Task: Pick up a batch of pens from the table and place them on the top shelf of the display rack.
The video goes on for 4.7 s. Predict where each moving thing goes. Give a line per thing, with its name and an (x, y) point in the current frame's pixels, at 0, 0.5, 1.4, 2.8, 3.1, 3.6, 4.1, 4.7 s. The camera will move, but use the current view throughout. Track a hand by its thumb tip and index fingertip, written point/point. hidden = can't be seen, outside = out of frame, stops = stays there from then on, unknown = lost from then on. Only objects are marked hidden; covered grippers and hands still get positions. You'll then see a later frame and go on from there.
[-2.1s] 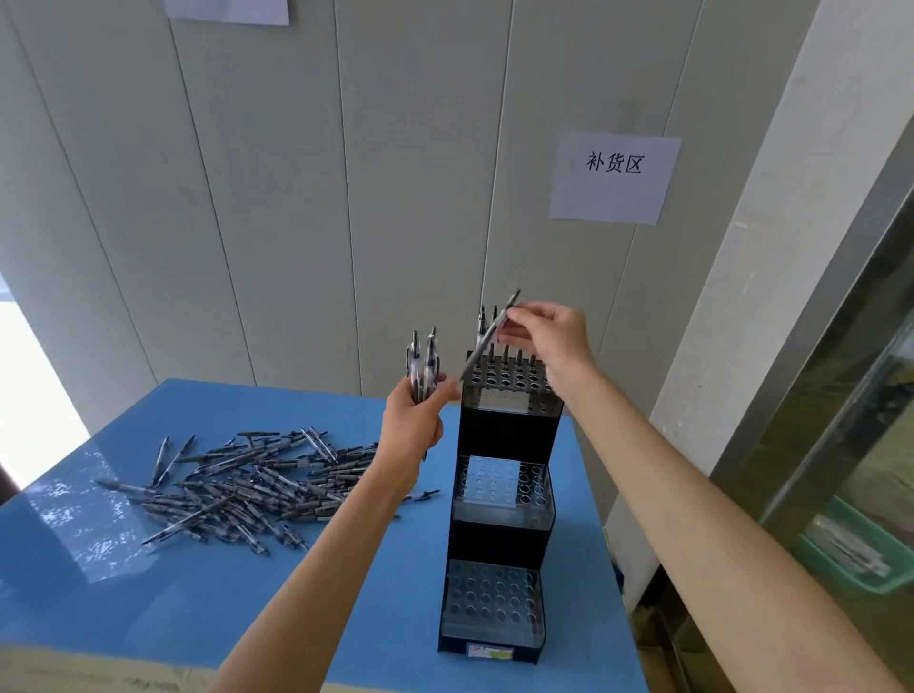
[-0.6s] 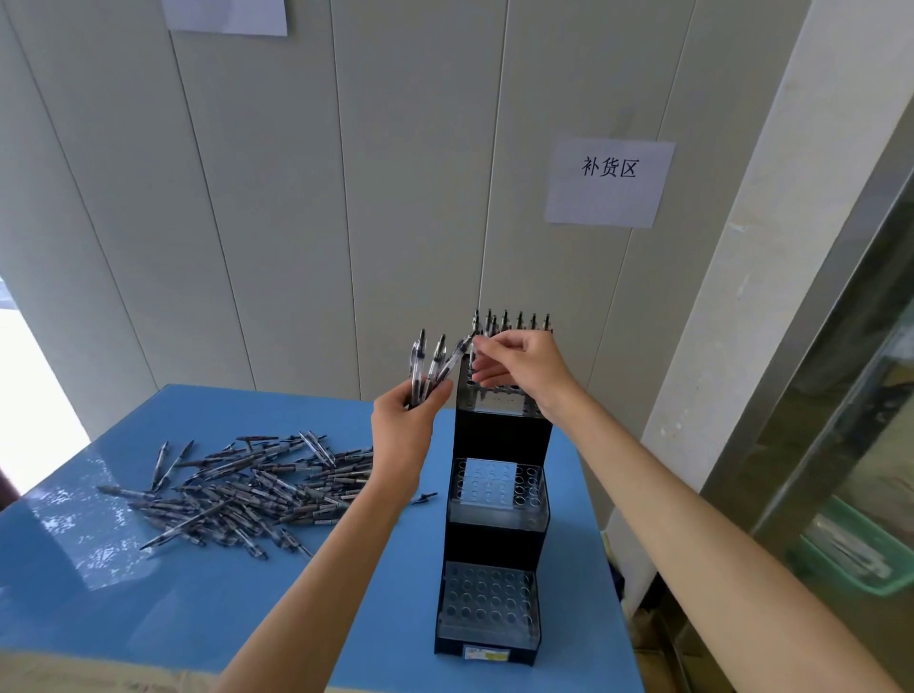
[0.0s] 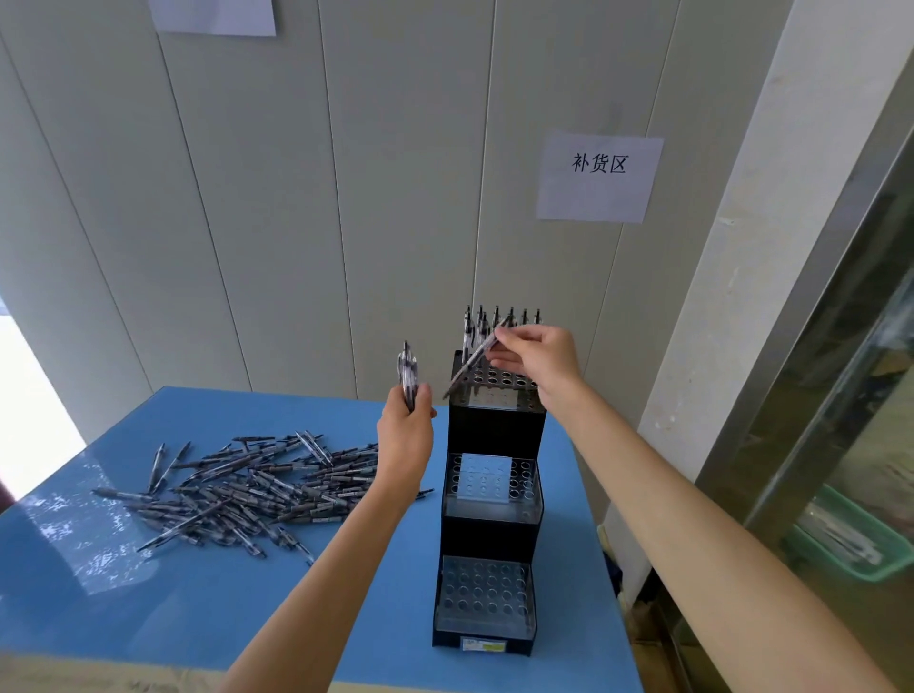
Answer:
bunch of black pens: (408, 376) (399, 372) (436, 365) hidden hidden hidden hidden hidden
black gel pen: (476, 356) (500, 316) hidden hidden hidden hidden hidden hidden
black gel pen: hidden (406, 369) (455, 356) (510, 332) (509, 342) hidden hidden hidden
black gel pen: hidden (392, 372) (427, 363) (426, 368) (435, 369) (476, 361) (516, 339) (525, 332)
left hand: (424, 385)/(432, 401) (404, 386)/(420, 394) (436, 370)/(457, 381) (430, 382)/(433, 399) (437, 383)/(438, 400) (477, 366)/(478, 372) (488, 375)/(480, 360) (469, 383)/(456, 360)
right hand: (498, 338)/(496, 339) (510, 300)/(506, 299) (501, 332)/(495, 338) (518, 316)/(517, 315) (516, 336)/(514, 337) (505, 346)/(500, 351) (537, 322)/(533, 321) (532, 317)/(528, 315)

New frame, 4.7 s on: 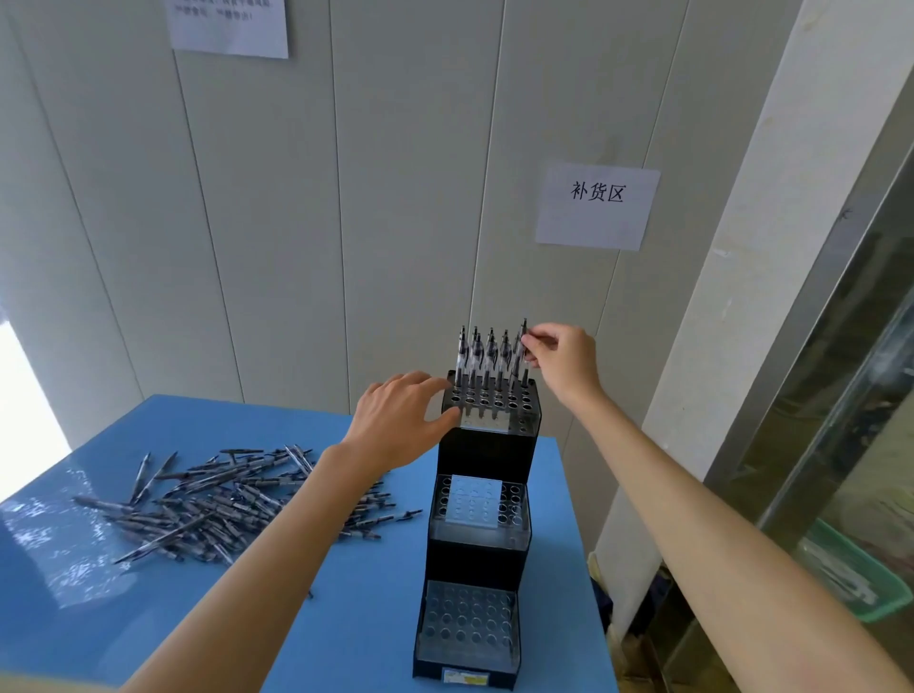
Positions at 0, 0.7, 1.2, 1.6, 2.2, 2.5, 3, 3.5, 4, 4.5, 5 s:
bunch of black pens: hidden hidden hidden hidden hidden hidden (132, 490) (132, 490) (133, 491) (149, 474) (158, 469)
left hand: (459, 404)/(448, 380) (458, 413)/(446, 386) (378, 497)/(359, 453) (206, 605)/(186, 552) outside outside outside/(16, 522) (53, 527)/(79, 502) (100, 506)/(101, 505) (143, 474)/(125, 486) (135, 470)/(132, 471)
right hand: (526, 340)/(522, 338) (513, 387)/(510, 390) (407, 484)/(407, 460) (272, 560)/(279, 530) (56, 667)/(87, 624) (47, 664)/(82, 624) (108, 551)/(131, 534) (141, 538)/(162, 524) (165, 532)/(185, 524) (176, 537)/(194, 532) (187, 554)/(204, 547)

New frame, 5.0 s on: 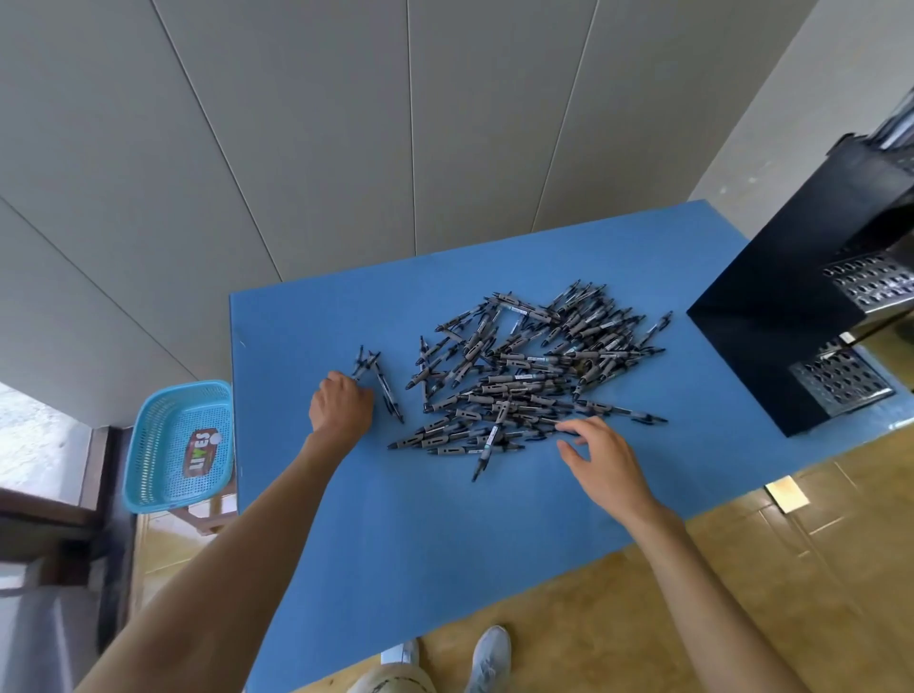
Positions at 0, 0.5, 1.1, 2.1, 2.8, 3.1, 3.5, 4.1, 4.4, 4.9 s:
bunch of black pens: (368, 379) (366, 371) (443, 412) (470, 468) (402, 459) (400, 442) (493, 420) (793, 443) outside outside
left hand: (353, 390)/(344, 393) (372, 391)/(358, 401) (464, 429)/(441, 439) (469, 489)/(456, 472) (431, 452)/(415, 479) (428, 466)/(409, 483) (525, 461)/(512, 464) (849, 498)/(823, 510) outside outside
right hand: (559, 441)/(556, 428) (570, 442)/(565, 428) (558, 435)/(554, 424) (578, 452)/(570, 441) (533, 451)/(525, 444) (535, 462)/(528, 452) (652, 473)/(641, 453) outside outside outside

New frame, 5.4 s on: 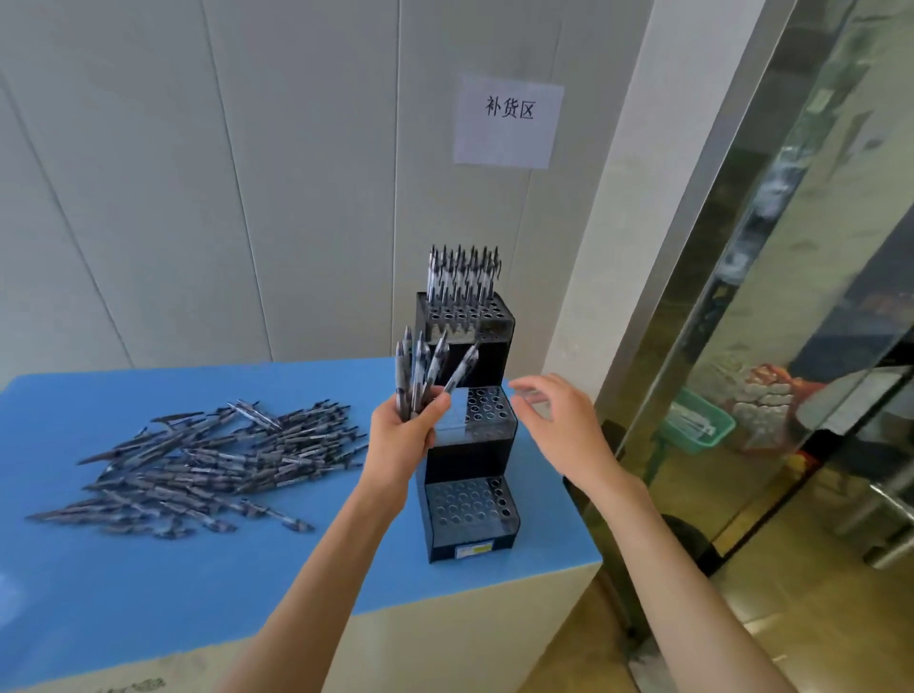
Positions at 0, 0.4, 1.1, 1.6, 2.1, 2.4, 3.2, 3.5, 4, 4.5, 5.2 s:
bunch of black pens: (424, 377) (450, 348) (401, 317) (398, 306) (397, 310) (395, 308) (374, 319) (380, 314) (385, 313) (404, 306) (376, 312)
black gel pen: (458, 374) (487, 348) (521, 246) (499, 271) (499, 284) hidden hidden hidden hidden hidden hidden
black gel pen: hidden hidden (419, 307) (424, 295) (432, 300) (440, 294) (449, 258) (443, 264) (436, 287) hidden hidden
black gel pen: hidden hidden hidden hidden hidden hidden (390, 312) (396, 306) (403, 306) (431, 295) (464, 252)
black gel pen: hidden hidden hidden hidden hidden hidden (373, 315) (379, 309) (387, 308) (416, 293) (385, 302)
black gel pen: hidden hidden hidden hidden hidden hidden (359, 324) (361, 320) (366, 320) (389, 311) (366, 318)
left hand: (443, 397)/(444, 400) (473, 365)/(472, 368) (416, 330)/(421, 336) (414, 318)/(422, 325) (421, 323)/(425, 330) (424, 320)/(426, 326) (393, 332)/(390, 347) (395, 326)/(395, 344) (393, 324)/(402, 344) (419, 310)/(423, 322) (382, 320)/(397, 319)
right hand: (513, 396)/(506, 387) (503, 338)/(499, 339) (533, 233)/(528, 235) (508, 259)/(503, 259) (506, 271)/(506, 286) (453, 289)/(448, 289) (463, 244)/(458, 241) (453, 248)/(448, 248) (444, 279)/(441, 280) (436, 295)/(430, 296) (477, 241)/(470, 240)

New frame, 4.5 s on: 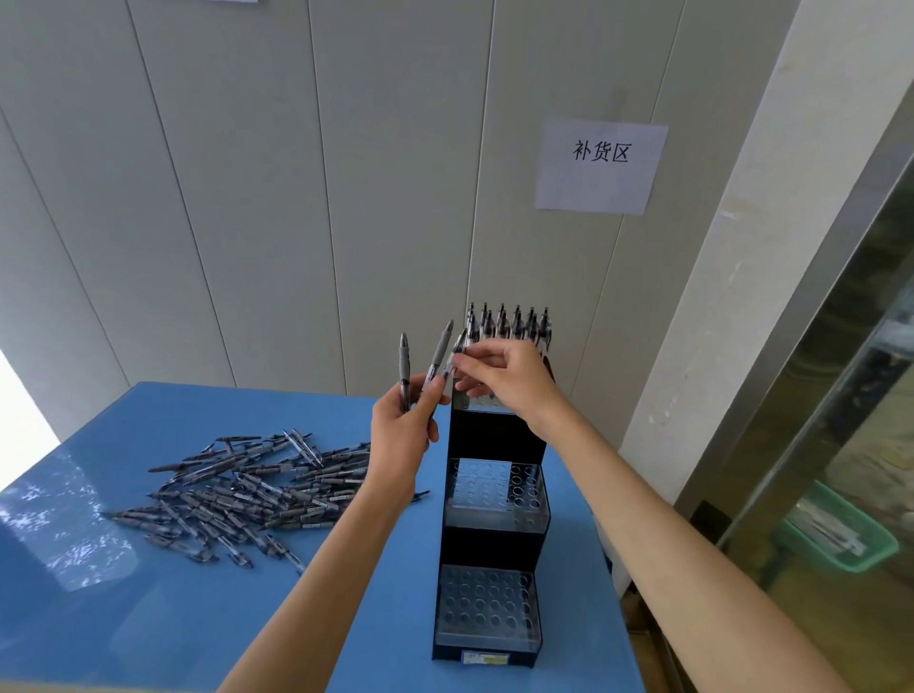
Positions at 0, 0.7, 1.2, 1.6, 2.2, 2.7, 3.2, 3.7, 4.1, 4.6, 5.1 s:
bunch of black pens: (421, 370) (393, 373) (398, 373) (396, 379) hidden hidden hidden hidden hidden hidden hidden
black gel pen: (454, 360) (502, 313) (491, 329) (485, 352) hidden hidden hidden hidden hidden hidden hidden
black gel pen: (437, 357) (404, 363) (409, 364) (409, 373) (469, 371) (488, 377) (526, 318) (505, 329) (500, 345) (514, 347) hidden
black gel pen: (404, 374) (381, 379) (384, 379) (383, 382) (428, 376) (439, 375) (408, 381) (406, 377) (418, 372) (441, 373) (491, 374)
left hand: (436, 377)/(442, 390) (397, 383)/(417, 382) (402, 384)/(419, 385) (399, 387)/(420, 396) (458, 384)/(471, 395) (454, 383)/(471, 405) (414, 390)/(431, 401) (407, 387)/(424, 401) (417, 384)/(433, 399) (437, 391)/(455, 395) (488, 372)/(506, 383)
right hand: (458, 361)/(456, 360) (517, 302)/(510, 301) (503, 321)/(496, 319) (494, 346)/(489, 348) (485, 362)/(476, 347) (493, 379)/(487, 363) (510, 343)/(525, 330) (500, 351)/(505, 350) (494, 356)/(502, 359) (502, 358)/(509, 362) (490, 381)/(486, 367)

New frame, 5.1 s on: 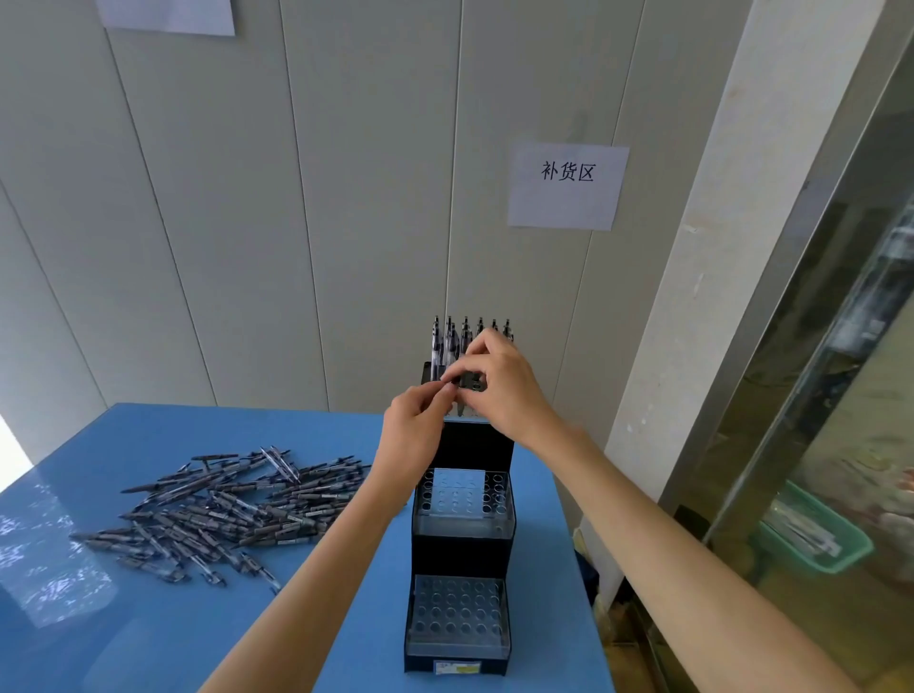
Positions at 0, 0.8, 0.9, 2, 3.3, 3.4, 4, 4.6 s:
black gel pen: (451, 383) (490, 334) (489, 334) hidden hidden hidden hidden hidden
bunch of black pens: hidden hidden hidden hidden hidden hidden (55, 543) (95, 540)
left hand: (447, 381)/(465, 392) (428, 413)/(414, 391) (429, 409)/(414, 384) (416, 436)/(397, 407) outside outside outside/(20, 582) (101, 576)/(128, 550)
right hand: (451, 391)/(447, 377) (483, 339)/(492, 338) (483, 340)/(493, 340) (473, 410)/(474, 407) (109, 675)/(132, 634) (91, 682)/(114, 644) (116, 593)/(130, 570) (156, 565)/(176, 550)

